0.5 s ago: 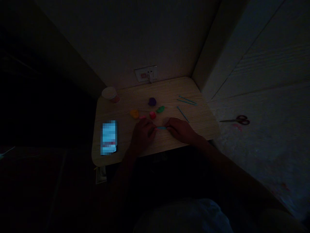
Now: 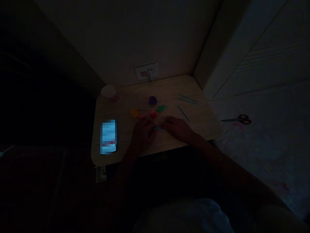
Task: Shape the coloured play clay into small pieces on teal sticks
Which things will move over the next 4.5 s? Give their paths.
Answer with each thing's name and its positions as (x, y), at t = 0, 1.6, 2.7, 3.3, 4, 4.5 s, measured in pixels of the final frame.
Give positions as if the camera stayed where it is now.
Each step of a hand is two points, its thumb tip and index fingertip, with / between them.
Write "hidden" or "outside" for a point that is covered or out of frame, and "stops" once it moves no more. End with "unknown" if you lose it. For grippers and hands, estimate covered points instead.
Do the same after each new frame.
teal plastic clay knife: (159, 127) (161, 125) (161, 124) (164, 123) (164, 127) (162, 127)
right hand: (164, 127)/(162, 128) (166, 125)/(163, 126) (167, 124)/(164, 125) (169, 124)/(168, 125) (167, 132)/(166, 133) (166, 131)/(166, 133)

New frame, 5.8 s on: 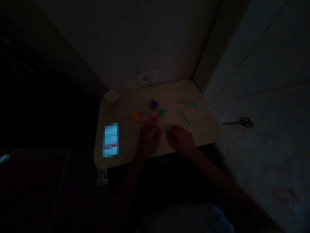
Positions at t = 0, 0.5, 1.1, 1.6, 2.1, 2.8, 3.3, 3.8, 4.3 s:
left hand: (160, 132)/(161, 131) (160, 132)/(160, 132) (160, 131)/(160, 131) (160, 131)/(160, 131) (159, 132)/(158, 131) (158, 132)/(158, 132) (157, 132)/(158, 131) (153, 134)/(153, 129) (163, 145)/(159, 130)
right hand: (169, 135)/(168, 136) (168, 136)/(168, 138) (173, 126)/(172, 129) (170, 128)/(167, 130) (171, 129)/(167, 130) (170, 129)/(170, 133) (169, 130)/(168, 135) (169, 133)/(168, 136) (164, 138)/(165, 141)

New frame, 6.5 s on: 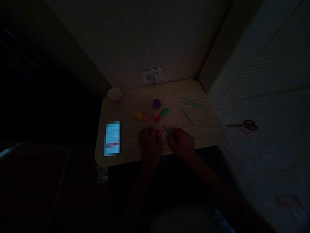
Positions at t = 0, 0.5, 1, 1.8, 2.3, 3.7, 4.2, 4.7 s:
right hand: (170, 134)/(170, 136) (175, 130)/(172, 130) (171, 127)/(172, 130) (169, 128)/(170, 129) (172, 126)/(173, 128) (167, 141)/(167, 140) (168, 140)/(168, 139) (173, 130)/(173, 132)

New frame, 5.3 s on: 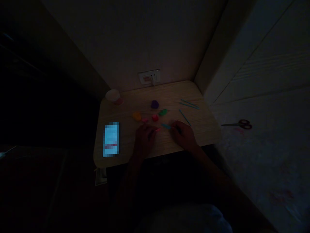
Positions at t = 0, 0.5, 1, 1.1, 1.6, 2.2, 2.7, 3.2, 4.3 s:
teal plastic clay knife: (166, 126) (163, 125) (163, 127) (164, 128) (163, 129) (163, 127) (161, 131) (160, 129) (160, 129)
left hand: (156, 131)/(158, 129) (157, 131)/(157, 130) (158, 131)/(157, 130) (158, 132)/(157, 129) (157, 131)/(157, 130) (158, 131)/(157, 130) (155, 134)/(157, 130) (154, 132)/(155, 130) (152, 132)/(152, 134)
right hand: (173, 128)/(171, 129) (169, 124)/(167, 126) (170, 124)/(167, 126) (169, 124)/(166, 125) (168, 123)/(167, 121) (168, 121)/(168, 120) (165, 122)/(164, 122) (161, 123)/(162, 124) (161, 120)/(163, 124)

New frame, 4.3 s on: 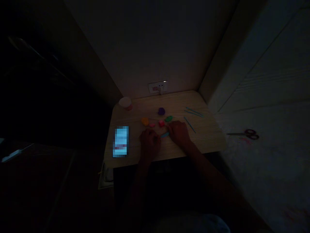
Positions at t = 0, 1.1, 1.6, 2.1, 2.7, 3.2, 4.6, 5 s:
teal plastic clay knife: (165, 135) (164, 136) (165, 133) (165, 133) (167, 127) (166, 132) (165, 136) (166, 134)
right hand: (167, 126)/(169, 130) (165, 131)/(169, 133) (168, 127)/(170, 133) (168, 127)/(171, 132) (168, 129)/(170, 131) (172, 133)/(172, 135) (170, 137)/(166, 137) (171, 135)/(168, 134)

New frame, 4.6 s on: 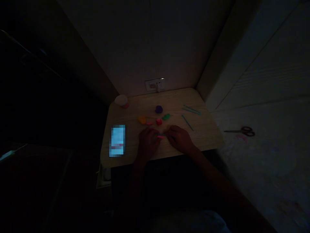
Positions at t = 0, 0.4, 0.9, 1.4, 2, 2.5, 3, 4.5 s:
teal plastic clay knife: (162, 135) (163, 132) (162, 134) (162, 134) (162, 135) (164, 132) (167, 128) (168, 135)

